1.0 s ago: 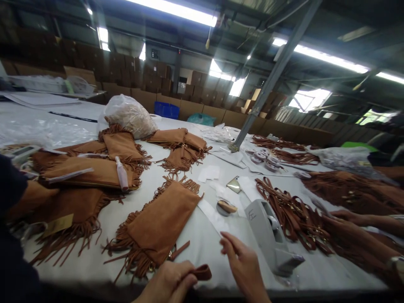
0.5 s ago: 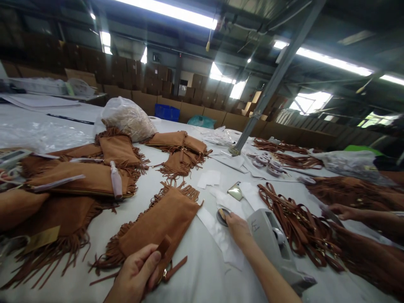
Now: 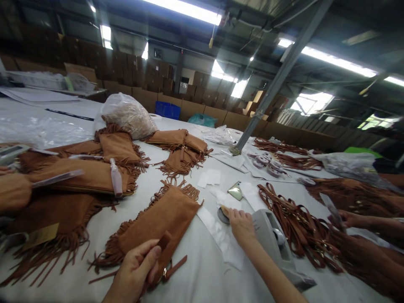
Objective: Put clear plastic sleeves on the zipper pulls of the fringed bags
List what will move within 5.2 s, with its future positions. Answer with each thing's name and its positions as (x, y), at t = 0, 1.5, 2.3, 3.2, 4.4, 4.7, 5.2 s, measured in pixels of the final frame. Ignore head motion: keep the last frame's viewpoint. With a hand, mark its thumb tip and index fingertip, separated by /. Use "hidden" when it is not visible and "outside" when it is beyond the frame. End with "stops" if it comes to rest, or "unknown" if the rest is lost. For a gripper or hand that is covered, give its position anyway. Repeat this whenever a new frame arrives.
brown fringed suede bag with wrist strap: (159, 222) (155, 230) (150, 233) stops
long clear plastic sleeve: (226, 205) (181, 288) (179, 297) (200, 263) (201, 275) (212, 273) (207, 286)
left hand: (164, 244)/(167, 249) (186, 244)/(184, 254) (176, 252)/(175, 267) (170, 273)/(169, 293) (170, 277)/(169, 256) (152, 298)/(158, 286) (151, 292)/(155, 289)
right hand: (233, 217)/(228, 214) (182, 266)/(182, 277) (183, 271)/(181, 279) (190, 251)/(186, 262) (170, 275)/(169, 277) (182, 267)/(186, 265) (157, 286)/(158, 283)

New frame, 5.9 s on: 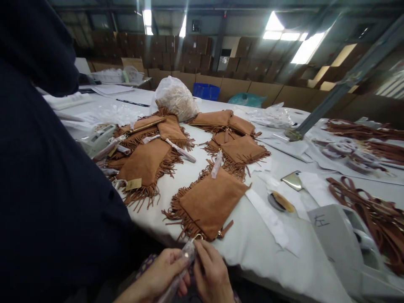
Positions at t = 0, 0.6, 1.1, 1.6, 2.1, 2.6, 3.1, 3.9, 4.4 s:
long clear plastic sleeve: (179, 274) (203, 255) (198, 274) (201, 262) (199, 275) (198, 273) (198, 276) (199, 263) (209, 264)
left hand: (191, 253)/(191, 266) (201, 261)/(206, 260) (205, 278)/(199, 272) (204, 249)/(202, 254) (204, 261)/(199, 256) (203, 258)/(197, 259) (205, 251)/(201, 261) (205, 262)/(204, 262) (204, 281)/(214, 282)
right hand: (200, 257)/(195, 242) (211, 242)/(206, 261) (210, 244)/(201, 250) (211, 249)/(206, 263) (209, 250)/(210, 267) (211, 252)/(207, 268) (213, 249)/(211, 269) (204, 253)/(204, 270) (203, 248)/(207, 267)

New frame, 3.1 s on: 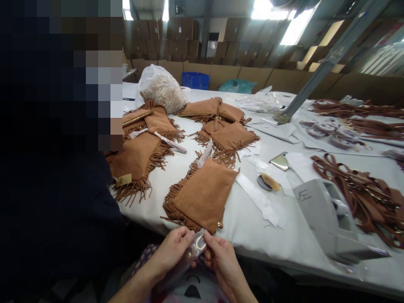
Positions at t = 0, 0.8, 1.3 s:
long clear plastic sleeve: (192, 255) (192, 244) (202, 244)
left hand: (197, 233)/(195, 243) (197, 242)/(197, 243) (197, 259)/(207, 259)
right hand: (205, 230)/(204, 248) (197, 235)/(198, 250) (196, 231)/(201, 247)

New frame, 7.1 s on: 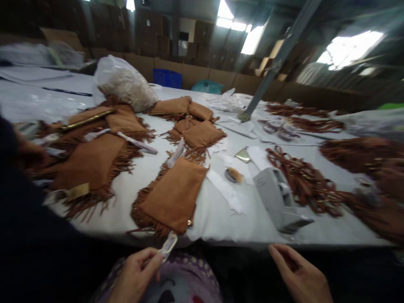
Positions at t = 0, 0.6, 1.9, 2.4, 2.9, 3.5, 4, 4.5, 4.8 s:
brown fringed suede bag with wrist strap: (175, 194) (169, 194) (169, 196) (174, 196) (178, 196) (169, 196) (168, 195) stops
long clear plastic sleeve: (166, 250) (160, 251) (165, 251) (168, 249) (171, 248) (158, 258) (137, 255) (117, 255) hidden
left hand: (163, 255)/(159, 274) (155, 258)/(161, 266) (156, 255)/(160, 243) unknown
right hand: (264, 248)/(265, 248) (161, 250)/(166, 264) (164, 249)/(168, 264) unknown

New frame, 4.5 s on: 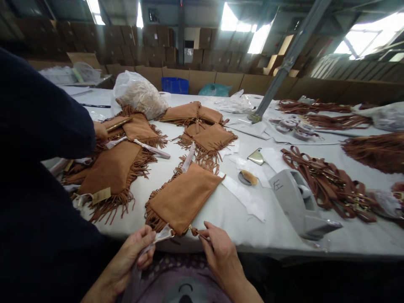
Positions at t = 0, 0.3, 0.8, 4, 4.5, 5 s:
short clear plastic sleeve: hidden hidden hidden (261, 191) (232, 199) (213, 209)
left hand: (158, 231)/(151, 238) (168, 239)/(166, 225) (205, 235)/(208, 237) unknown
right hand: (204, 236)/(199, 234) (201, 233)/(201, 233) (212, 229)/(210, 222) (261, 177)/(264, 186) (230, 194)/(232, 200) (214, 198)/(214, 201)

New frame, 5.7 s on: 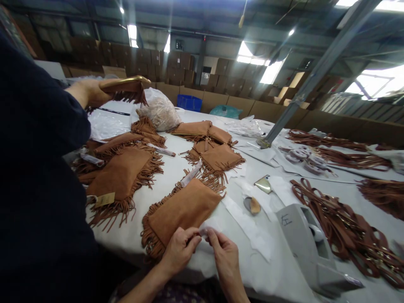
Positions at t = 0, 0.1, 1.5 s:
short clear plastic sleeve: (208, 231) (206, 233) (202, 244)
left hand: (200, 236)/(203, 239) (200, 238)/(201, 239) (188, 244)/(188, 252)
right hand: (208, 229)/(204, 231) (205, 233)/(201, 231) (192, 252)/(188, 257)

